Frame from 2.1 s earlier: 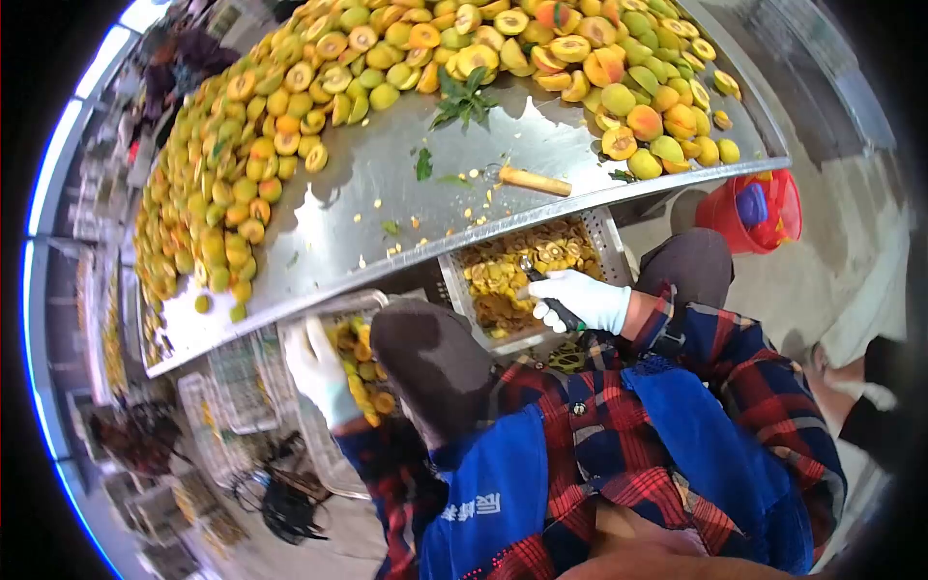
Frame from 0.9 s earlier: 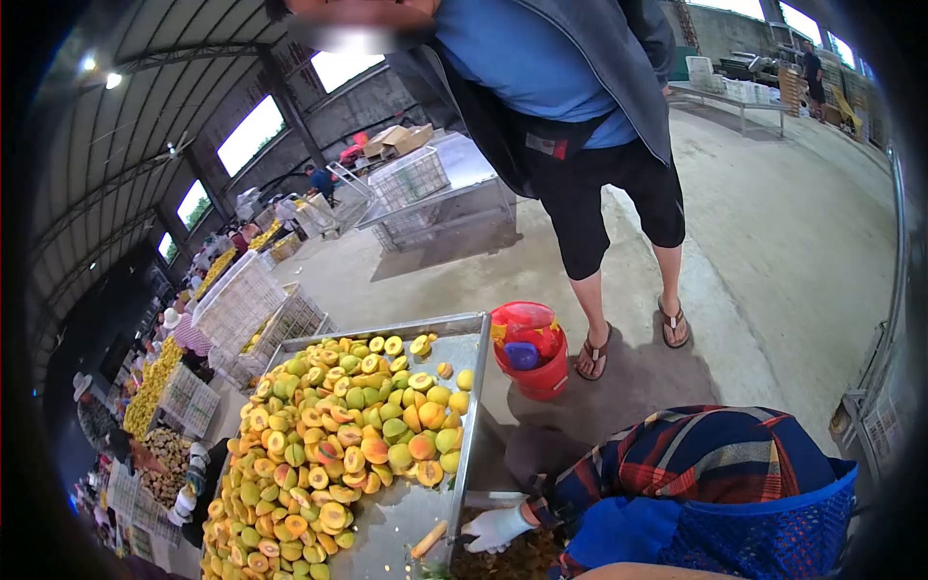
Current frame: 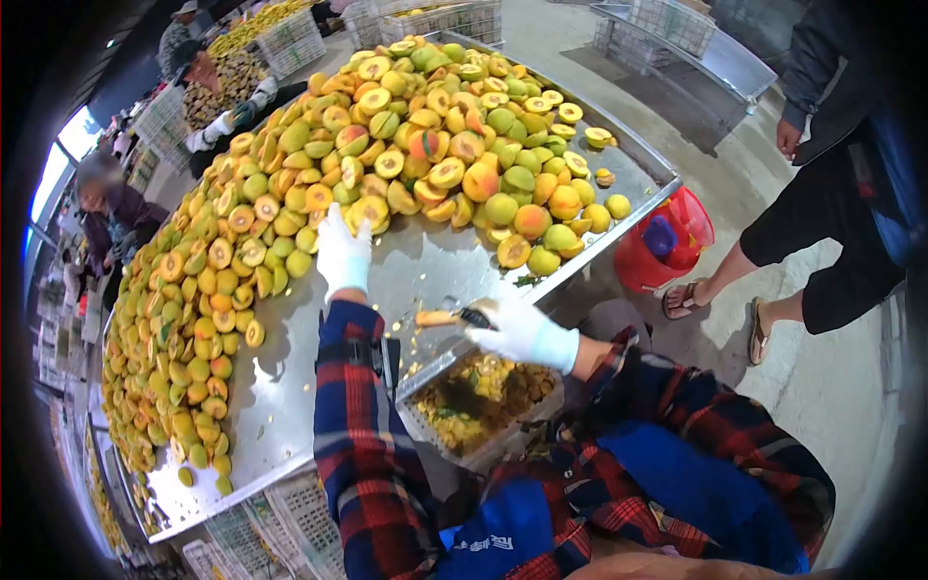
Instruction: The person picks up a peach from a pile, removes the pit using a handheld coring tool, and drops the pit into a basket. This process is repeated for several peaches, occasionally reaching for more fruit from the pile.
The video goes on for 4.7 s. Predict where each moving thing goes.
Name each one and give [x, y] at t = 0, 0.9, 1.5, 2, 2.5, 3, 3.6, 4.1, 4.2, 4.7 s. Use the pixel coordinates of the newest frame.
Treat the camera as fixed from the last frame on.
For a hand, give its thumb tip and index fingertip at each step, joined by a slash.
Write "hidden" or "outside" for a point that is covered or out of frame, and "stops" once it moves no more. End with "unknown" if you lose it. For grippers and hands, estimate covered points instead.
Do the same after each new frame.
black-handled coring tool: [473, 316] [442, 391] [426, 403] [430, 420] [484, 394] [454, 397] [430, 377] [437, 409] [442, 411] [447, 429]
yellow peach half: [368, 213] [381, 382] [392, 394] [398, 391] [317, 475] hidden hidden hidden hidden hidden
yellow peach half: hidden [344, 273] [344, 273] [344, 273] [344, 273] [336, 263] [405, 372] [422, 398] [428, 401] [418, 410]
left hand: [366, 225]/[336, 208] [358, 382]/[380, 369] [373, 396]/[381, 378] [369, 392]/[390, 379] [310, 460]/[301, 452] [335, 257]/[305, 255] [353, 361]/[384, 345] [382, 381]/[401, 375] [386, 382]/[409, 376] [369, 396]/[404, 383]
right hand: [471, 336]/[477, 322] [446, 406]/[453, 384] [432, 415]/[442, 400] [436, 440]/[449, 451] [495, 407]/[495, 389] [475, 407]/[477, 397] [442, 395]/[446, 377] [444, 422]/[451, 418] [448, 431]/[459, 439] [463, 457]/[470, 461]

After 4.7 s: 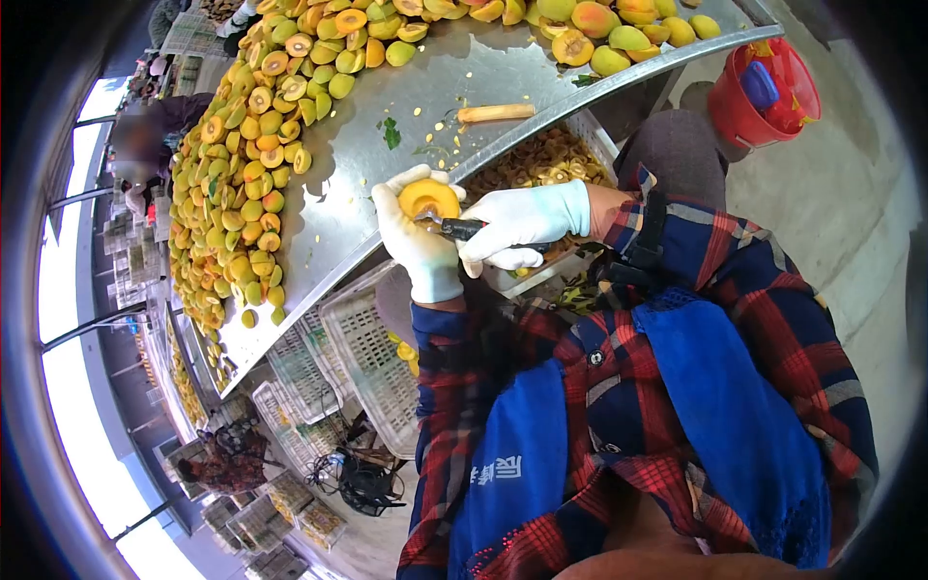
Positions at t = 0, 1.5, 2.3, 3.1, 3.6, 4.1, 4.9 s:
black-handled coring tool: [460, 228] [479, 153] [459, 192] [456, 216] [461, 227] [479, 252] [500, 178]
orange-red peach half: hidden [442, 158] [424, 192] [432, 213] [440, 206] [388, 222] hidden
left hand: [377, 190]/[421, 176] [408, 156]/[430, 129] [380, 198]/[417, 165] [387, 195]/[430, 184] [403, 186]/[424, 184] [351, 221]/[374, 202] [422, 54]/[388, 52]
right hand: [474, 262]/[486, 271] [490, 188]/[480, 176] [463, 209]/[477, 194] [460, 245]/[485, 249] [459, 249]/[477, 260] [490, 265]/[497, 247] [510, 193]/[525, 182]

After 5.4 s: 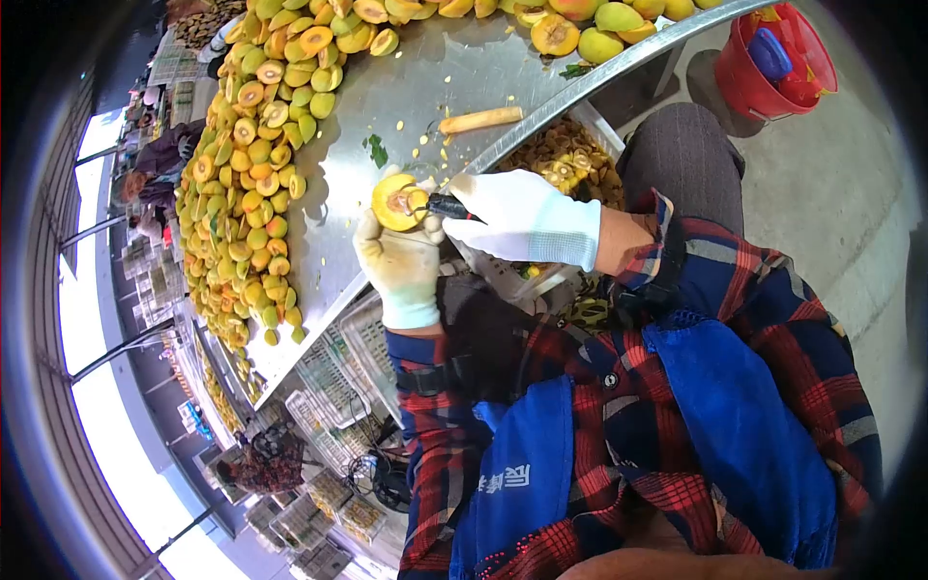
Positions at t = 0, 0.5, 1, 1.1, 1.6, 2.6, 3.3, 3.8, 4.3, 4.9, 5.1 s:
black-handled coring tool: [447, 207] [448, 220] [452, 212] [446, 221] [448, 229] [505, 202] [479, 179] [439, 229] [451, 239] stops
green-skinned peach half: [400, 202] [417, 211] [419, 210] [412, 213] [417, 222] hidden hidden hidden hidden hidden hidden
pale yellow-green peach half: [384, 42] [384, 42] [384, 42] [384, 42] [384, 42] [384, 42] [380, 81] [405, 228] [416, 235] stops
left hand: [362, 210]/[391, 170] [380, 216]/[400, 185] [376, 208]/[408, 185] [376, 220]/[378, 189] [366, 212]/[417, 185] [330, 231]/[327, 235] [369, 68]/[367, 64] [352, 226]/[392, 199] [378, 216]/[406, 215] [363, 220]/[414, 214] [369, 220]/[414, 209]
right hand: [453, 231]/[467, 206] [459, 254]/[464, 240] [461, 245]/[479, 246] [453, 244]/[468, 247] [451, 254]/[472, 253] [529, 208]/[534, 199] [490, 202]/[506, 186] [444, 251]/[456, 224] [461, 262]/[465, 238] [457, 274]/[468, 253] [453, 268]/[462, 245]

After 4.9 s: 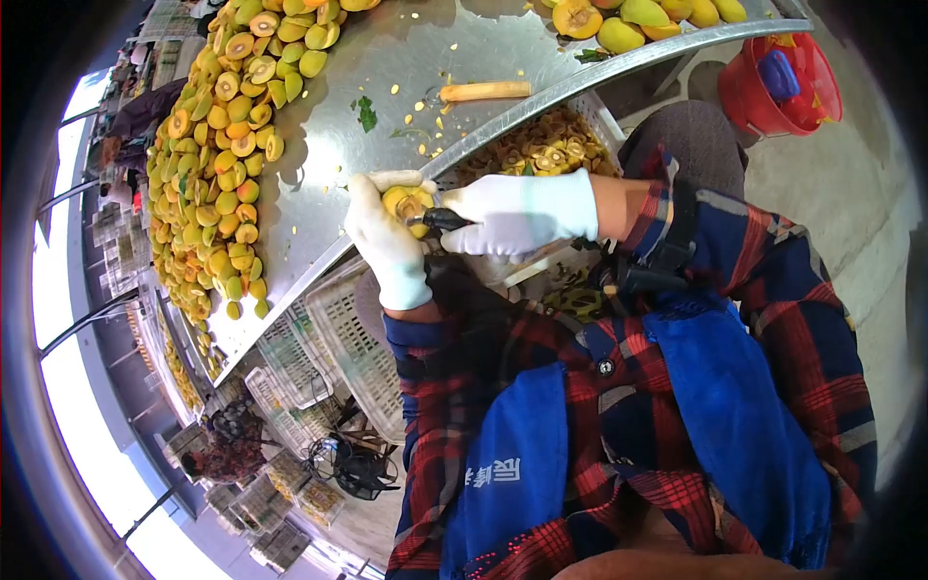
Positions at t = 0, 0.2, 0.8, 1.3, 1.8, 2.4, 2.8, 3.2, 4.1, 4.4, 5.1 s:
black-handled coring tool: [444, 219] [439, 216] [503, 224] [492, 206] [461, 181] [432, 190] [434, 190] [433, 206] [444, 209] [443, 214] [440, 220]
pale yellow-green peach half: [409, 209] [409, 202] [343, 258] hidden hidden hidden hidden hidden hidden hidden hidden
yellow peach half: [274, 146] [274, 146] [274, 146] [274, 148] [317, 157] [389, 186] [405, 175] [403, 185] [411, 187] stops
left hand: [350, 180]/[407, 179] [357, 182]/[407, 175] [304, 249]/[327, 239] [260, 151]/[254, 160] [311, 145]/[317, 135] [351, 181]/[379, 152] [353, 178]/[391, 150] [358, 177]/[395, 162] [353, 176]/[406, 159] [363, 174]/[418, 162] [358, 186]/[410, 162]
right hand: [448, 250]/[458, 229] [445, 243]/[454, 219] [507, 233]/[512, 217] [508, 220]/[522, 204] [464, 198]/[480, 180] [439, 214]/[450, 186] [437, 209]/[453, 196] [441, 238]/[462, 253] [451, 240]/[476, 251] [449, 247]/[465, 247] [451, 250]/[470, 267]

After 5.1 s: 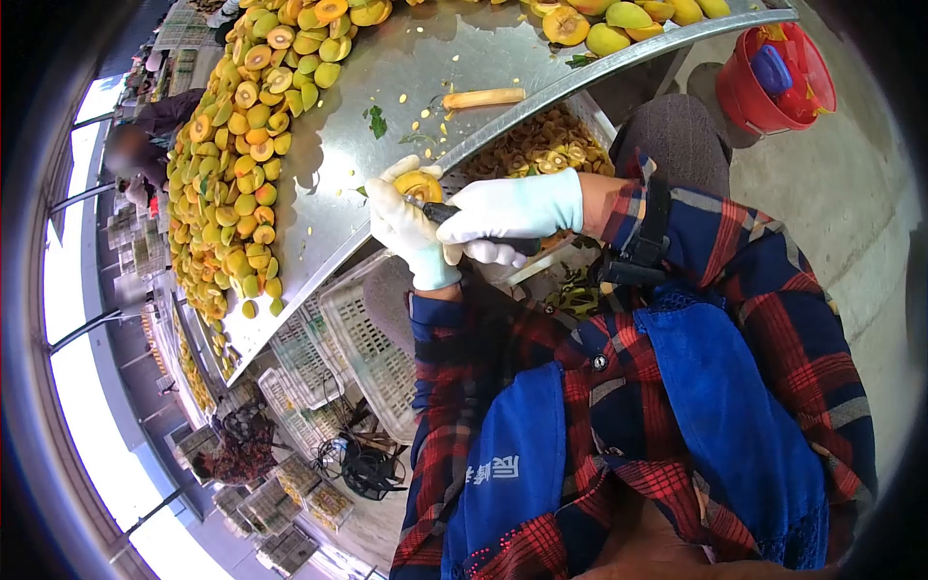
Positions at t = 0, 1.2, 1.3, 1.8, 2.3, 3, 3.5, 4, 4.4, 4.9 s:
black-handled coring tool: [439, 212] hidden hidden [448, 189] [442, 208] [442, 228] [448, 239] [527, 206] [491, 208] [468, 186]
orange-fleshed peach half: [566, 25] [569, 30] [560, 35] [384, 196] [414, 206] [414, 214] [421, 217] hidden hidden hidden
yellow-green peach half: [328, 74] [328, 74] [328, 74] [328, 74] [328, 74] [328, 74] [328, 74] [328, 74] [328, 74] [335, 101]
left hand: [366, 181]/[414, 162] [573, 37]/[552, 11] [562, 41]/[541, 21] [345, 201]/[371, 168] [392, 197]/[398, 180] [370, 206]/[396, 193] [383, 204]/[410, 193] [331, 260]/[334, 260] [337, 61]/[304, 56] [360, 82]/[350, 96]
right hand: [449, 238]/[467, 255] [538, 205]/[535, 200] [540, 210]/[538, 205] [457, 209]/[465, 182] [445, 228]/[462, 204] [443, 256]/[473, 273] [452, 261]/[474, 279] [541, 222]/[551, 207] [505, 225]/[517, 209] [489, 208]/[501, 196]

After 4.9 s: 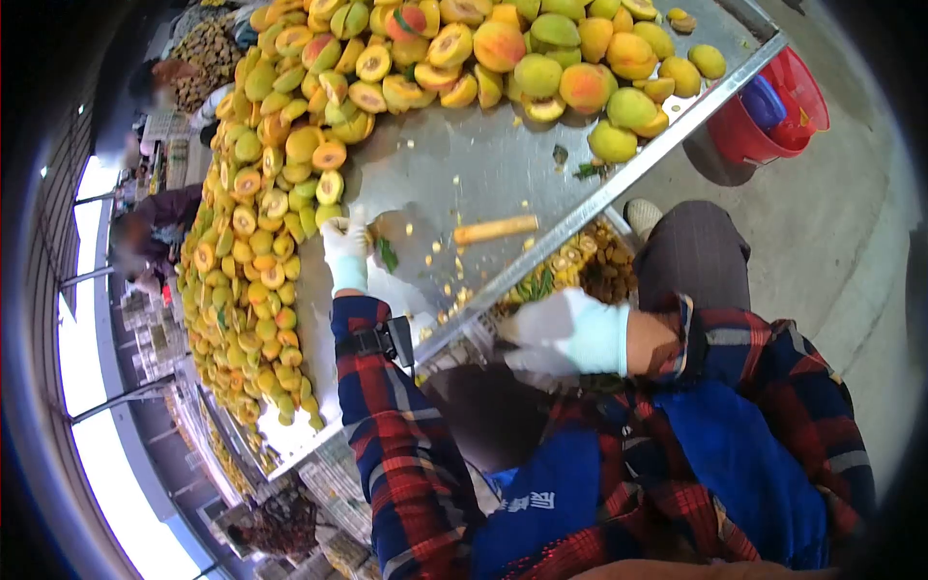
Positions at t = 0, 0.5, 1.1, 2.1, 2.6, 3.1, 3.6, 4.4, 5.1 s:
black-handled coring tool: [496, 338] [470, 357] [480, 365] [486, 382] [519, 347] [476, 313] [480, 335] [491, 360] [487, 369]
yellow-green peach half: [338, 226] [431, 341] [448, 349] [452, 357] hidden hidden hidden hidden hidden
orange peach half: [329, 155] [329, 155] [329, 155] [329, 155] [329, 155] [434, 320] [482, 394] [488, 417] [484, 432]
left hand: [360, 208]/[351, 219] [391, 352]/[412, 317] [398, 344]/[426, 341] [394, 354]/[431, 353] [397, 258]/[365, 241] [362, 286]/[399, 255] [397, 322]/[437, 297] [416, 319]/[468, 315] [415, 331]/[457, 311]
right hand: [520, 361]/[529, 340] [476, 379]/[479, 347] [479, 391]/[500, 383] [488, 405]/[517, 402] [536, 358]/[548, 338] [482, 338]/[500, 314] [489, 356]/[503, 330] [492, 386]/[516, 388] [488, 387]/[511, 405]

